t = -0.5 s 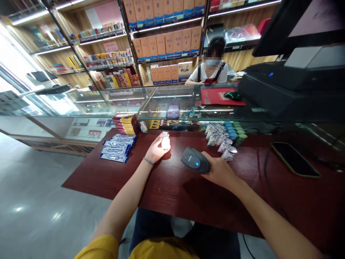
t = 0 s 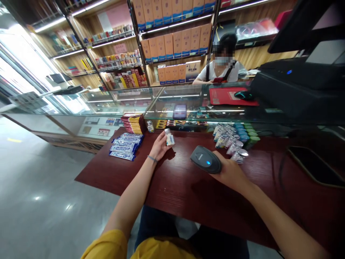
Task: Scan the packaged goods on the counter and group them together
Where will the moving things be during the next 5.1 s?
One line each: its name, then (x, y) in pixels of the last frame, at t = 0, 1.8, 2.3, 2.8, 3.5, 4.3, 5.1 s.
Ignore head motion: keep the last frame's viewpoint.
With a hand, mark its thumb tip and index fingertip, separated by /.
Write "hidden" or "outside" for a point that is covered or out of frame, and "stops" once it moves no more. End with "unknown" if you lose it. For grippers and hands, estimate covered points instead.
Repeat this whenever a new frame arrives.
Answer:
gray handheld barcode scanner: (205, 160) (259, 138) (307, 131) (316, 130) (258, 138) (206, 162) (210, 160)
small white and yellow candy bottle: (170, 139) (149, 127) (149, 130) stops
small white and pink candy bottle: (240, 156) (240, 156) (240, 156) (239, 155) (178, 140) (171, 139) (158, 129)
left hand: (167, 136)/(167, 131) (164, 132)/(155, 125) (234, 156)/(222, 139) (246, 161)/(239, 148) (177, 139)/(176, 135) (169, 136)/(168, 131) (160, 131)/(157, 124)
right hand: (209, 168)/(207, 159) (242, 147)/(247, 144) (281, 138)/(286, 149) (290, 138)/(292, 148) (244, 145)/(250, 140) (212, 169)/(208, 159) (215, 167)/(211, 159)

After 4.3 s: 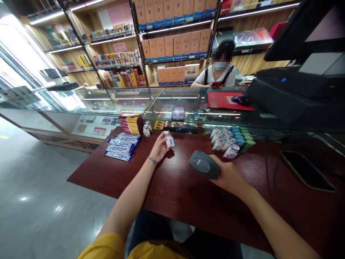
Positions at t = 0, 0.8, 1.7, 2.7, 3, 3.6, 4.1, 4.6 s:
gray handheld barcode scanner: (204, 164) (208, 162) (208, 162) (297, 139) (304, 139) (294, 140) (234, 148) hidden
small white and pink candy bottle: (169, 140) (156, 129) (157, 126) stops
small white and pink candy bottle: (232, 151) (232, 151) (232, 151) (232, 151) (232, 151) (224, 150) (179, 141) (177, 141)
left hand: (167, 137)/(166, 132) (158, 132)/(155, 125) (159, 129)/(155, 119) (224, 154)/(217, 141) (236, 158)/(233, 143) (227, 155)/(227, 142) (178, 140)/(176, 133) (174, 140)/(175, 132)
right hand: (209, 172)/(205, 162) (212, 170)/(209, 161) (212, 170)/(208, 161) (274, 145)/(278, 156) (282, 143)/(284, 155) (270, 145)/(274, 155) (226, 156)/(231, 146) unknown

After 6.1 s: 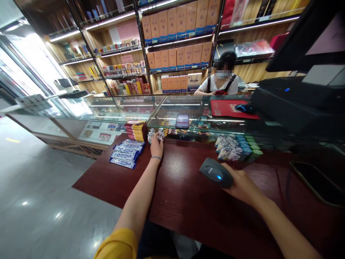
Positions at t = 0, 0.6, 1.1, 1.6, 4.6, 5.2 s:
gray handheld barcode scanner: (216, 173) (222, 167) (269, 152) (288, 150) (216, 170) (235, 160)
small white and yellow candy bottle: hidden hidden (225, 153) (226, 152) (148, 141) (152, 140)
left hand: (162, 141)/(160, 133) (164, 138)/(160, 131) (213, 157)/(209, 142) (228, 158)/(228, 147) (150, 146)/(148, 137) (158, 145)/(154, 137)
right hand: (223, 181)/(215, 170) (223, 176)/(220, 161) (253, 157)/(257, 156) (270, 155)/(272, 162) (223, 178)/(218, 166) (229, 168)/(233, 154)

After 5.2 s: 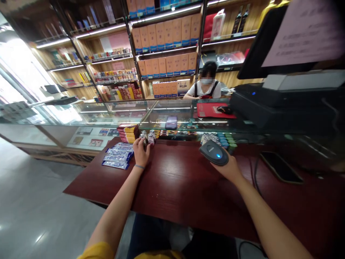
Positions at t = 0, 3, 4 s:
gray handheld barcode scanner: (214, 153) (192, 168) (199, 162)
small white and pink candy bottle: hidden (168, 150) (149, 141)
left hand: (149, 144)/(145, 138) (167, 147)/(170, 141) (151, 145)/(149, 139)
right hand: (210, 160)/(213, 148) (197, 175)/(194, 167) (202, 170)/(200, 159)

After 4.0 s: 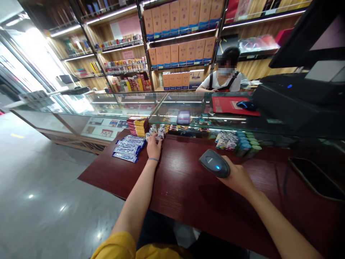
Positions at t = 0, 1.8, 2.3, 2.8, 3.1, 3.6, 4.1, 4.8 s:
gray handheld barcode scanner: (215, 163) hidden (282, 145) (253, 148) (229, 155) (212, 161) (205, 169) (217, 157)
small white and yellow candy bottle: hidden (223, 141) (218, 141) (183, 144) (180, 144) (179, 148) (179, 149) (174, 140)
left hand: (161, 140)/(159, 134) (225, 147)/(224, 135) (221, 146)/(216, 136) (185, 145)/(179, 135) (179, 145)/(176, 135) (178, 145)/(182, 139) (178, 146)/(181, 140) (176, 141)/(170, 132)

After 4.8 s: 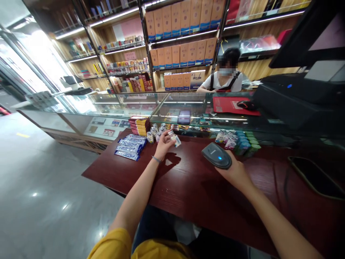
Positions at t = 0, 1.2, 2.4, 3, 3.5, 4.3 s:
gray handheld barcode scanner: (217, 155) (216, 157) (266, 142) (282, 143) (273, 143) (240, 147)
small white and yellow candy bottle: (175, 139) (148, 141) stops
small white and pink candy bottle: hidden hidden (235, 142) (237, 140) (231, 140) (181, 143)
left hand: (176, 140)/(171, 131) (150, 145)/(147, 136) (210, 145)/(209, 134) (234, 148)/(235, 134) (227, 145)/(227, 138) (179, 138)/(182, 136)
right hand: (215, 164)/(218, 155) (215, 165)/(218, 155) (253, 149)/(258, 147) (266, 146)/(270, 147) (261, 147)/(264, 147) (233, 155)/(240, 148)

